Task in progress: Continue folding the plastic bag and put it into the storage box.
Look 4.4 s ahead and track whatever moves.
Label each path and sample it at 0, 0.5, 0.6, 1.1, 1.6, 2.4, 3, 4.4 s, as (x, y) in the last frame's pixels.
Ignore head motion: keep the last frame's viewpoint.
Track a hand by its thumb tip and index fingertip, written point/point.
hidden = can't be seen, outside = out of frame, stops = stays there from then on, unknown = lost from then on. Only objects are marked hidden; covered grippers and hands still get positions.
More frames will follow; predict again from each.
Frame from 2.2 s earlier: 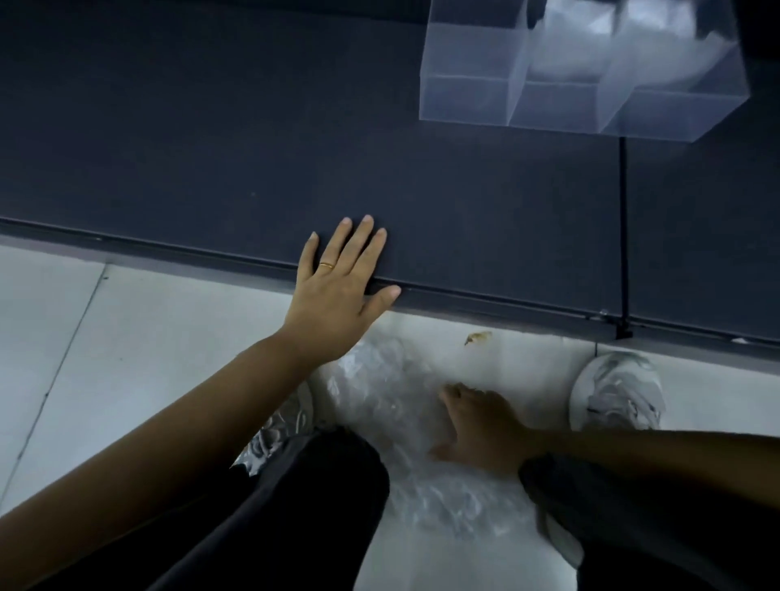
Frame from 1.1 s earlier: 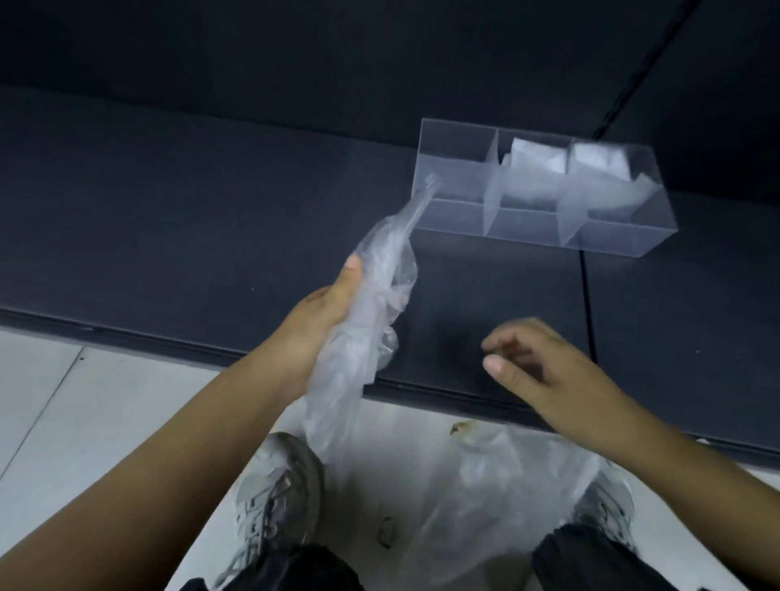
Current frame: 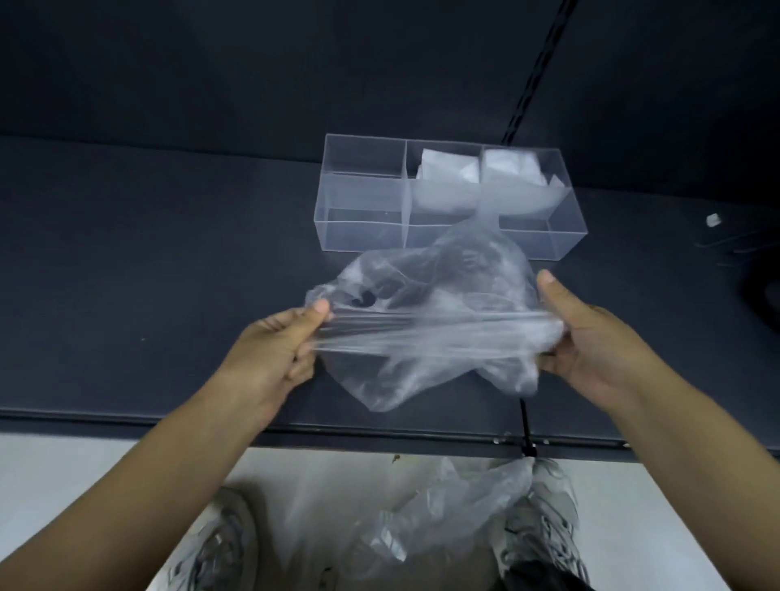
clear plastic bag: (433, 319) (409, 365) (402, 363) (426, 385) (383, 356) (322, 361) (339, 362) (389, 361)
left hand: (327, 302)/(331, 322) (445, 292)/(440, 271) (429, 279)/(429, 277) (287, 258)/(296, 296) (361, 259)/(353, 284) (195, 371)/(206, 399) (236, 413)/(227, 420) (290, 448)/(290, 466)
right hand: (538, 269)/(503, 303) (463, 347)/(476, 273) (431, 375)/(463, 309) (537, 261)/(528, 291) (446, 336)/(449, 318) (395, 505)/(381, 468) (515, 425)/(530, 431) (559, 409)/(562, 401)

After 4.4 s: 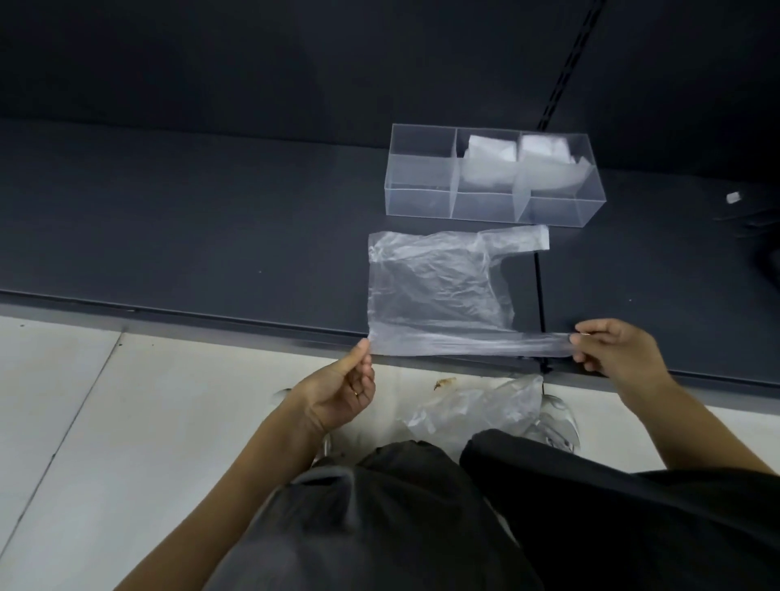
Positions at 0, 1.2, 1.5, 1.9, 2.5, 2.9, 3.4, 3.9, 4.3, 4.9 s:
clear plastic bag: (439, 292) (447, 278) (431, 269) (432, 285) (446, 279) (470, 261) (458, 277) (460, 269) (457, 264) (453, 266)
left hand: (370, 339)/(369, 352) (369, 254)/(374, 263) (345, 223)/(361, 247) (362, 303)/(333, 261) (430, 303)/(402, 265) (432, 302)/(404, 251) (439, 310)/(405, 253) (443, 317)/(438, 278) (420, 276)/(431, 272) (496, 298)/(484, 261)
right hand: (573, 339)/(576, 333) (544, 271)/(553, 285) (516, 253)/(515, 256) (517, 259)/(522, 262) (534, 250)/(546, 249) (405, 265)/(405, 233) (518, 270)/(530, 237) (505, 289)/(507, 295) (475, 282)/(475, 265) (494, 272)/(512, 248)

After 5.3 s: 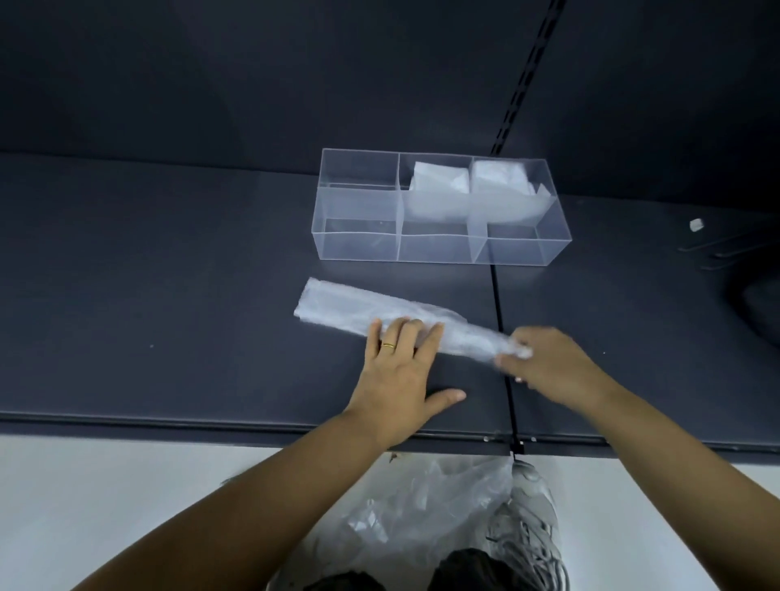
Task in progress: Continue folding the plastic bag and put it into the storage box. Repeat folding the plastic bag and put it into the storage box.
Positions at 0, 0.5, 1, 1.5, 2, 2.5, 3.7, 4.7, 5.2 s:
clear plastic bag: (408, 319) (392, 322) (387, 346) (385, 347) (371, 327) (387, 330) (428, 179) (431, 185) (431, 185)
clear plastic bag: (427, 503) (427, 503) (427, 503) (427, 503) (427, 503) (427, 503) (427, 503) (427, 503) (363, 496)
left hand: (462, 387)/(436, 321) (425, 334)/(443, 341) (352, 291)/(357, 287) (396, 379)/(405, 359) (356, 313)/(356, 310) (387, 318)/(377, 320) (406, 250)/(397, 219) (380, 410)/(368, 353) (332, 390)/(380, 403)
right hand: (499, 357)/(511, 363) (448, 397)/(430, 333) (418, 371)/(426, 360) (421, 364)/(425, 342) (387, 334)/(392, 329) (395, 329)/(407, 310) (435, 172)/(434, 192) (436, 511)/(397, 460) (406, 412)/(405, 414)

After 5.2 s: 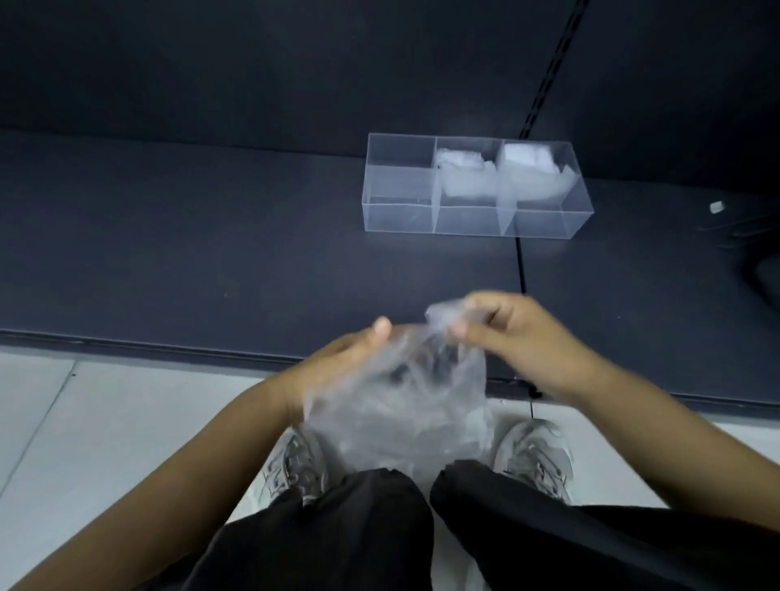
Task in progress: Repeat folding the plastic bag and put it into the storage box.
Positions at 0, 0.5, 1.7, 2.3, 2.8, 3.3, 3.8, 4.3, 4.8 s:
clear plastic bag: (408, 396) (462, 274) (434, 299) (378, 300) (362, 306) (406, 301) (429, 293) (419, 292) (458, 314)
left hand: (385, 314)/(420, 336) (401, 238)/(438, 258) (378, 212)/(358, 205) (330, 234)/(334, 247) (318, 266)/(319, 271) (307, 265)/(316, 272) (338, 258)/(336, 270) (362, 325)/(359, 335) (348, 304)/(359, 298)
right hand: (446, 328)/(444, 333) (512, 272)/(510, 280) (483, 184)/(476, 195) (555, 259)/(551, 261) (380, 238)/(412, 218) (507, 240)/(507, 233) (552, 257)/(552, 256) (503, 358)/(508, 374) (575, 315)/(598, 281)

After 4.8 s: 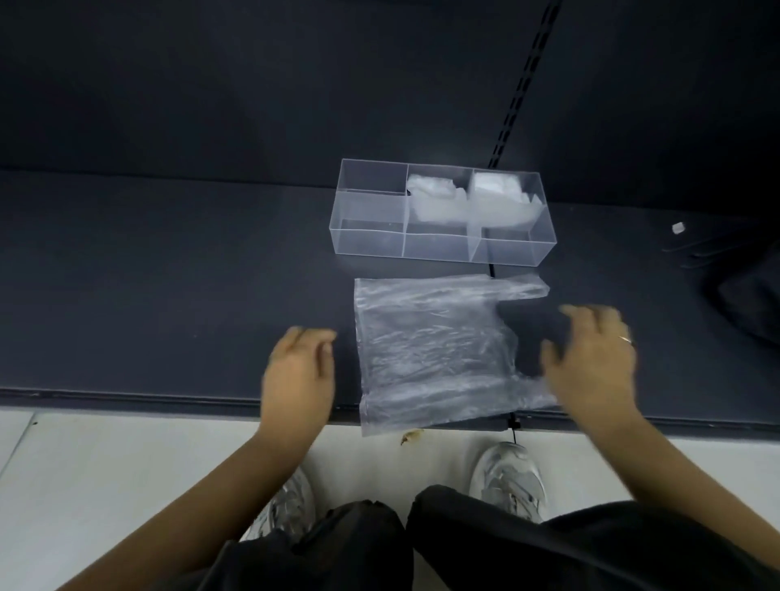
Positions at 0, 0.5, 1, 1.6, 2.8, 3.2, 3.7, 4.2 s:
clear plastic bag: (433, 351) (434, 348) (425, 343) (417, 331) (418, 310) (408, 315) (416, 312) (418, 314)
left hand: (321, 346)/(333, 339) (394, 337)/(375, 292) (367, 428)/(388, 404) (331, 311)/(333, 316) (363, 334)/(373, 323) (345, 313)/(352, 312) (404, 343)/(384, 300) (404, 356)/(384, 309)
right hand: (548, 346)/(568, 312) (490, 305)/(510, 278) (400, 466)/(404, 405) (525, 322)/(526, 339) (470, 317)/(476, 311) (460, 308)/(465, 314) (456, 295)/(455, 279) (446, 323)/(461, 283)

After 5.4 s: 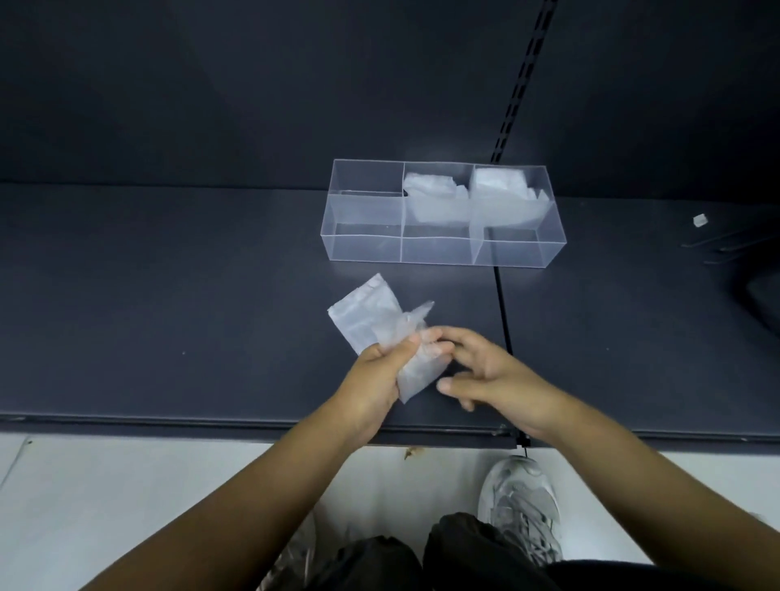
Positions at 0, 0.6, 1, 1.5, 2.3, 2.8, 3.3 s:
clear plastic bag: (388, 331) (402, 355) (395, 344) (390, 340) (386, 333) (388, 334) (425, 191)
left hand: (420, 338)/(444, 340) (373, 300)/(387, 298) (442, 441)/(433, 365) (384, 330)/(392, 354) (391, 348)/(376, 302) (408, 359)/(374, 309) (367, 214)/(374, 211)
right hand: (436, 385)/(426, 337) (427, 378)/(439, 369) (427, 371)/(436, 369) (417, 353)/(415, 313) (399, 326)/(403, 327) (390, 331)/(397, 324) (439, 187)/(450, 183)

